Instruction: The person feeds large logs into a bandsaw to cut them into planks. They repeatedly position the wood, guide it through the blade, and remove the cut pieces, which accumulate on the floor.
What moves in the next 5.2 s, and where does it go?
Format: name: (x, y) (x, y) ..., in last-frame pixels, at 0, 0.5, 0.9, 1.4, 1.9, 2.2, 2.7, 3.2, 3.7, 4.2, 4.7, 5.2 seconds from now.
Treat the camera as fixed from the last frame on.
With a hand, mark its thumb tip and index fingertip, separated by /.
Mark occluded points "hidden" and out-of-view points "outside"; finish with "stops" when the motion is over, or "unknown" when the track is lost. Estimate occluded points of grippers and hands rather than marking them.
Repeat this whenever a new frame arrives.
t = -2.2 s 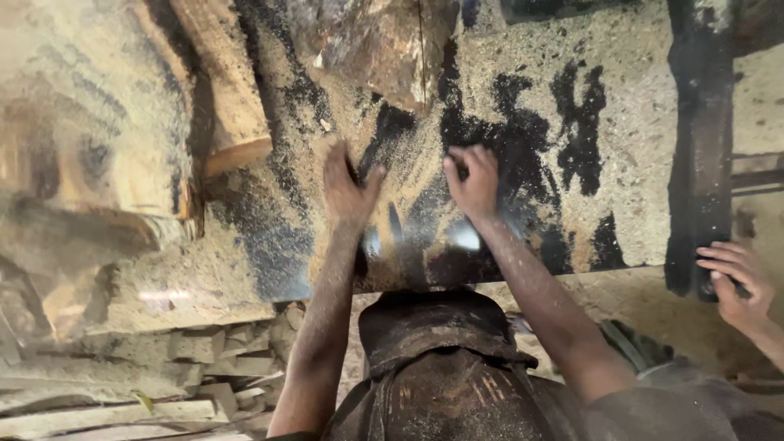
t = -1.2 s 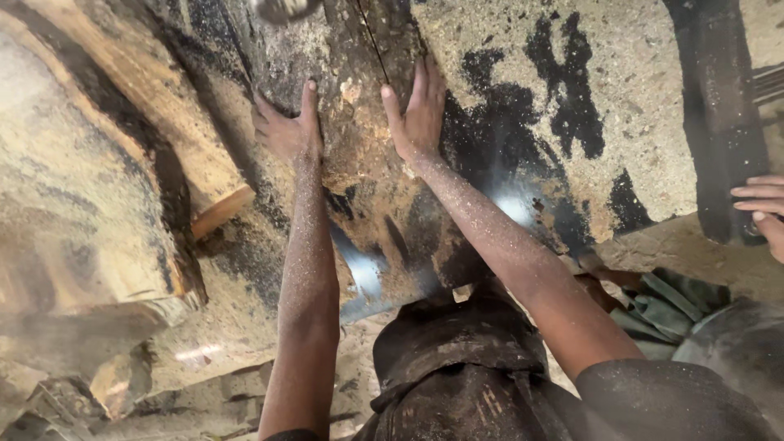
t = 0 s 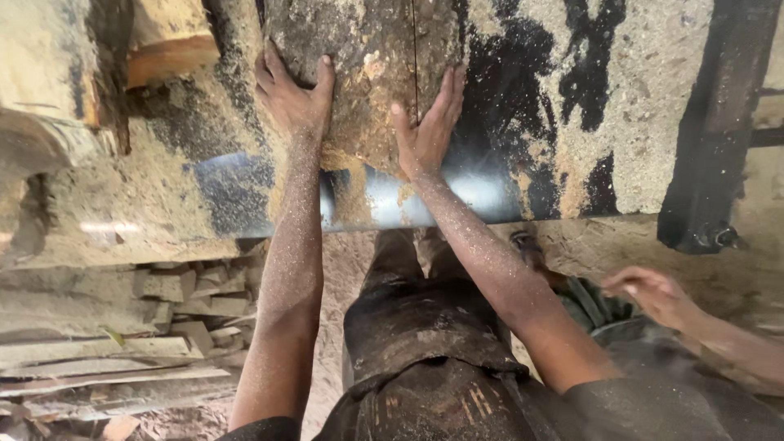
large bark-covered log: (355, 67) (368, 40) (255, 33) outside hidden hidden hidden hidden hidden hidden hidden hidden
thin bark offcut strip: hidden hidden hidden (429, 59) (420, 108) (446, 153) (466, 176) hidden hidden hidden hidden hidden
left hand: (320, 65)/(263, 49) (334, 85)/(281, 62) (392, 193)/(355, 161) (353, 82)/(358, 57) (414, 150)/(446, 112) (422, 157)/(433, 112) (389, 102)/(365, 38) unknown
right hand: (398, 109)/(454, 75) (396, 138)/(453, 105) (395, 242)/(432, 166) (379, 153)/(398, 74) (465, 211)/(481, 167) (506, 235)/(510, 196) (499, 118)/(494, 93) unknown

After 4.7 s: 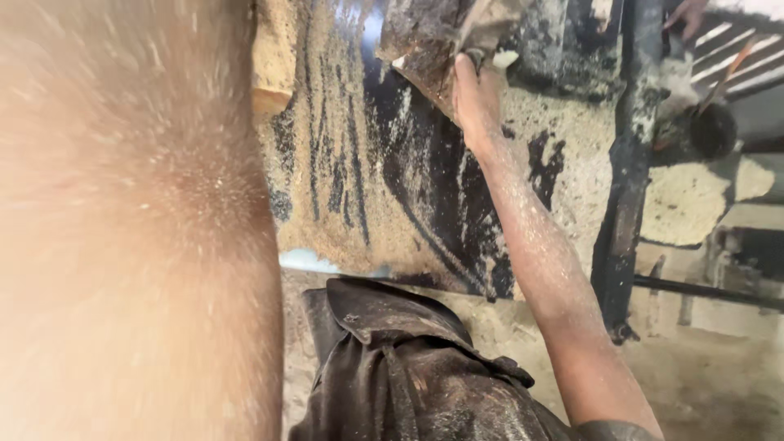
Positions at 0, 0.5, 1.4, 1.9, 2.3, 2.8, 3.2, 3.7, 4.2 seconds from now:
large bark-covered log: (423, 43) (423, 43) (447, 128) (479, 143) (487, 152) (476, 192) (394, 209) (283, 79) hidden
narrow bark-covered wood slab: hidden hidden hidden hidden hidden hidden hidden (414, 161) (354, 153)
metal bandsaw blade guide: (484, 27) (486, 129) (486, 129) (486, 129) (486, 129) (486, 129) (486, 129) (486, 129) hidden
right hand: (458, 56)/(452, 73) (459, 182)/(480, 174) (432, 146)/(493, 138) (423, 147)/(495, 134) (417, 157)/(488, 139) (400, 202)/(470, 187) (395, 271)/(445, 245) (389, 276)/(448, 239) (334, 256)/(393, 218)

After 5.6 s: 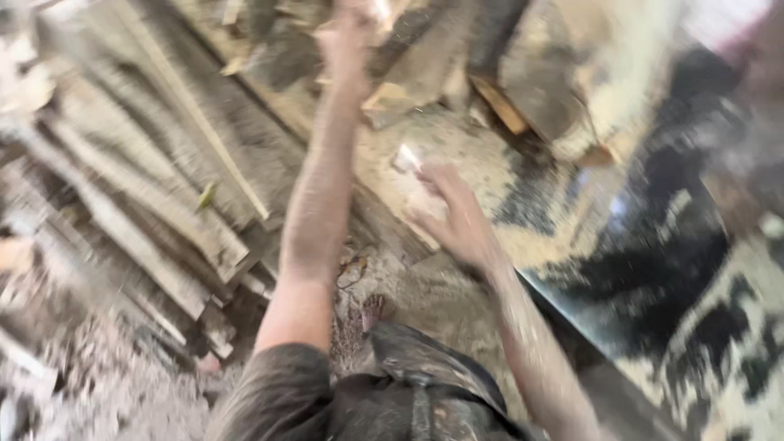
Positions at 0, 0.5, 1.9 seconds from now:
large bark-covered log: (741, 196) (741, 196) (749, 179)
left hand: (345, 7)/(355, 21) (499, 228)/(495, 220) (630, 269)/(597, 216)
right hand: (414, 212)/(424, 167) (604, 309)/(605, 305) (625, 255)/(657, 260)

